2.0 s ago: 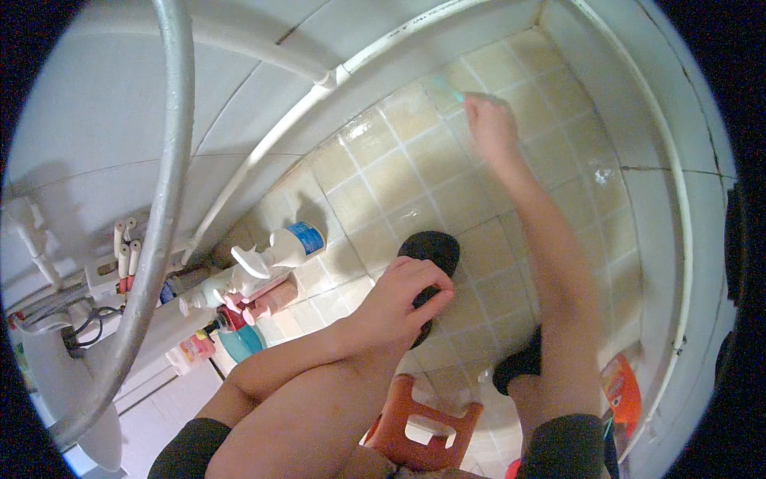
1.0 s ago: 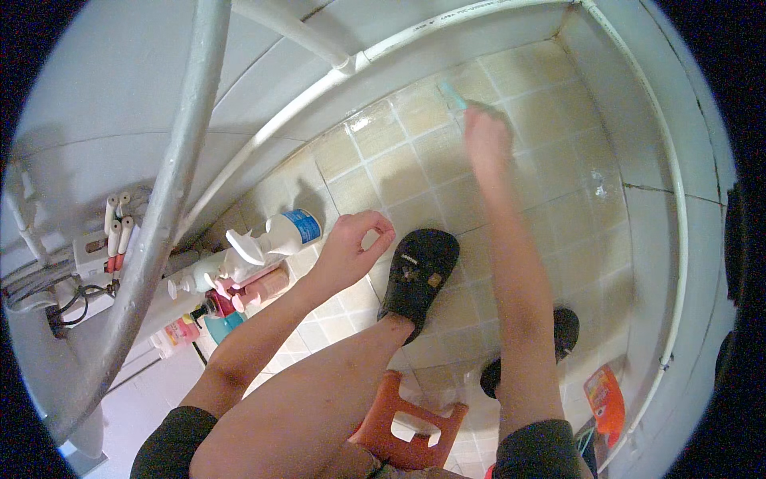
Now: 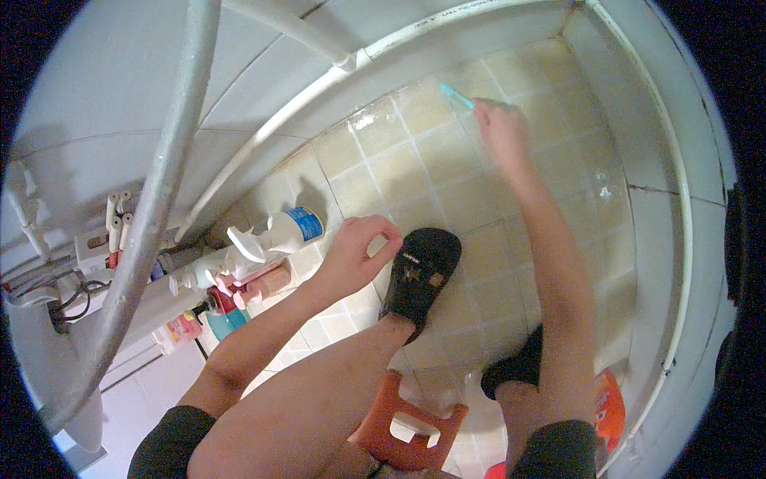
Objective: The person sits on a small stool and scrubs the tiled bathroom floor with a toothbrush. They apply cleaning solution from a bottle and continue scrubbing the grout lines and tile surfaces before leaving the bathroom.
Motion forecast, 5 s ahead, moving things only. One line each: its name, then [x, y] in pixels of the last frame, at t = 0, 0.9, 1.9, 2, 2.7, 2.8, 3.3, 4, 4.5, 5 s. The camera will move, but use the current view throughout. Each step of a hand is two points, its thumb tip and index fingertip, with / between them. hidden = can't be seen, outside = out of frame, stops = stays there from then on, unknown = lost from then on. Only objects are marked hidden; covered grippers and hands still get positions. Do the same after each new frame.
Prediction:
turquoise toothbrush: [462, 101] [451, 91] [402, 115] [440, 100] [446, 100] [438, 105] [422, 108] [419, 111] stops
left hand: [398, 244]/[394, 242] [397, 253]/[392, 249] [404, 254]/[399, 250] [403, 251]/[397, 247] [399, 254]/[393, 251] [399, 256]/[393, 254] [398, 258]/[392, 255] [397, 260]/[393, 258] stops
right hand: [481, 107]/[480, 107] [458, 104]/[462, 110] [412, 128]/[420, 139] [448, 116]/[450, 127] [451, 118]/[453, 114] [442, 124]/[445, 121] [425, 128]/[430, 127] [435, 124]/[438, 120] stops

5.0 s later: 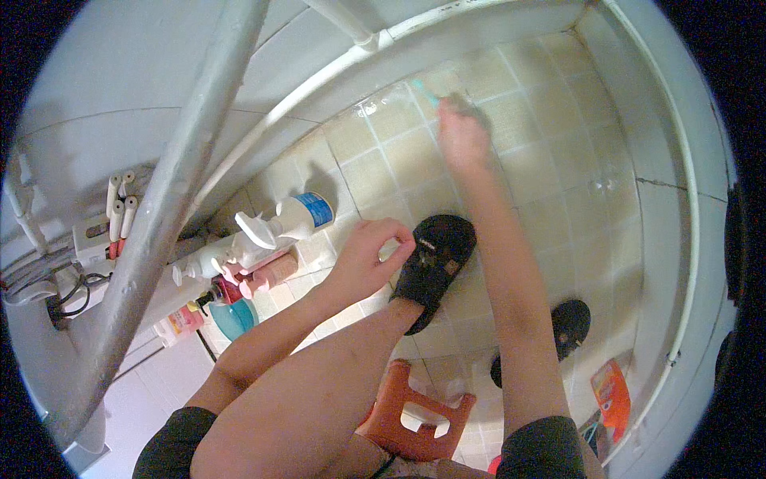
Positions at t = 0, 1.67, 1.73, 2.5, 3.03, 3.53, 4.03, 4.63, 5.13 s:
turquoise toothbrush: [430, 96] [450, 86] [438, 93] [458, 88] [437, 89] [442, 90] [419, 95] [432, 89] [420, 96]

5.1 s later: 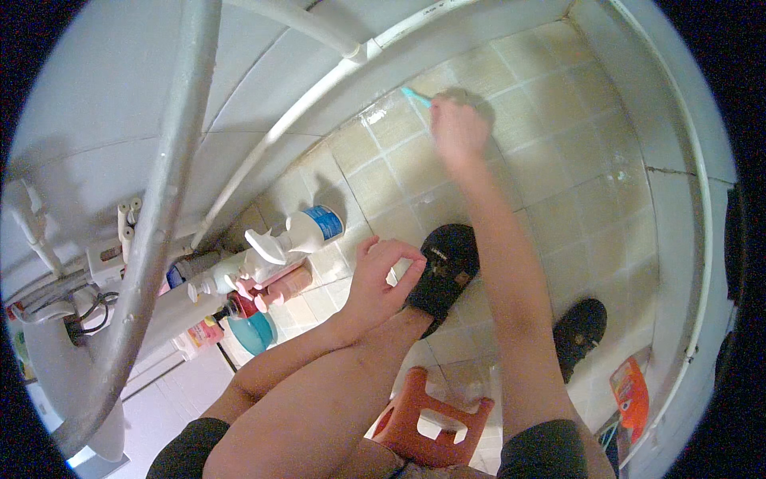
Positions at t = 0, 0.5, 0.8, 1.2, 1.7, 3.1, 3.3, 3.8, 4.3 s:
turquoise toothbrush: [420, 99] [423, 103] [425, 97] [439, 99] [433, 93] [452, 89] [461, 87] [482, 76] [458, 94]
right hand: [444, 104]/[446, 105] [445, 114]/[448, 111] [447, 110]/[450, 107] [448, 113]/[451, 111] [451, 105]/[454, 104] [472, 98]/[477, 101] [482, 95]/[487, 96] [491, 90]/[494, 89] [482, 99]/[486, 99]

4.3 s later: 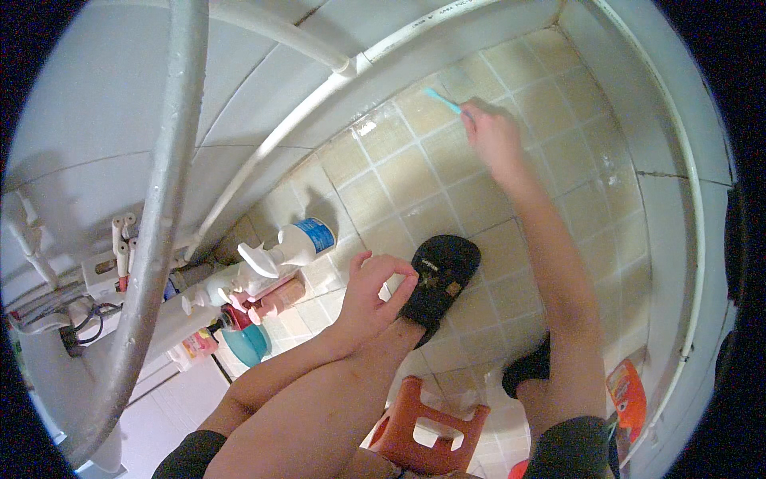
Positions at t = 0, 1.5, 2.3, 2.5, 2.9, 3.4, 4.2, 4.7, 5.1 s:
turquoise toothbrush: [448, 104] [478, 87] [457, 93] [452, 91] [446, 93] [439, 97] [444, 96] [440, 96] [437, 101]
left hand: [410, 281]/[410, 277] [407, 281]/[415, 269] [383, 274]/[404, 238] [386, 277]/[405, 239] [386, 276]/[403, 244] [391, 277]/[405, 247] [408, 288]/[405, 292] [398, 277]/[410, 258] [397, 278]/[408, 262]
right hand: [472, 109]/[476, 109] [473, 108]/[478, 106] [460, 112]/[463, 108] [458, 109]/[462, 106] [460, 103]/[464, 107] [444, 115]/[450, 116] stops

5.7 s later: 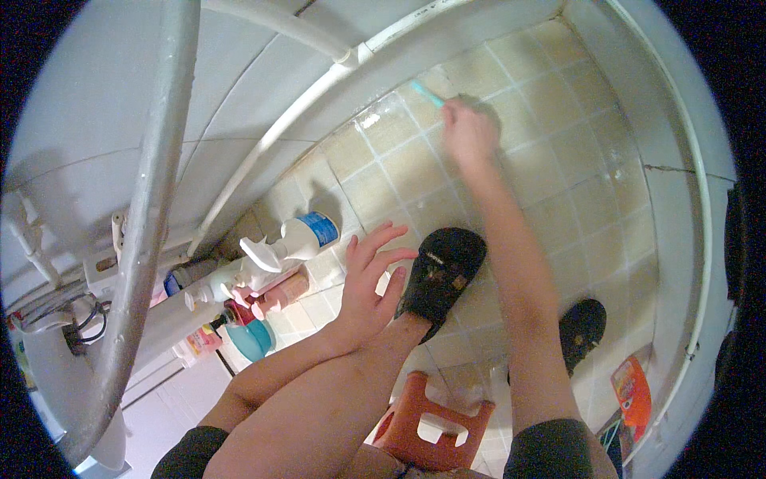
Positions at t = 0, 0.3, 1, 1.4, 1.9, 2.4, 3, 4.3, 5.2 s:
turquoise toothbrush: [432, 98] [440, 94] [428, 100] [453, 101] [462, 97] [482, 130] [459, 91] [470, 107] [463, 89]
right hand: [448, 107]/[453, 110] [444, 111]/[449, 111] [436, 116]/[443, 120] [475, 111]/[480, 111] [484, 105]/[489, 103] [498, 140]/[503, 136] [473, 98]/[481, 98] [482, 119]/[487, 119] [477, 103]/[484, 113]

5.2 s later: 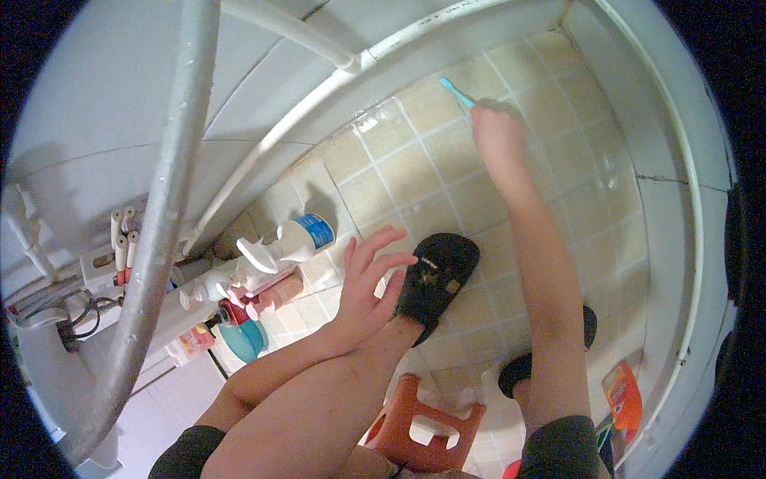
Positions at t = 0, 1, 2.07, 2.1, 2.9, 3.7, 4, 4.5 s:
turquoise toothbrush: [461, 97] [457, 93] [461, 97] [458, 95] [467, 91] [479, 86] [453, 99] [441, 102]
left hand: [398, 274]/[411, 264] [407, 285]/[405, 278] [394, 274]/[387, 232] stops
right hand: [474, 111]/[481, 121] [476, 103]/[486, 107] [473, 108]/[485, 113] [475, 106]/[487, 112] [474, 104]/[487, 110] [481, 106]/[492, 109] [460, 114]/[474, 121] [445, 117]/[457, 127]

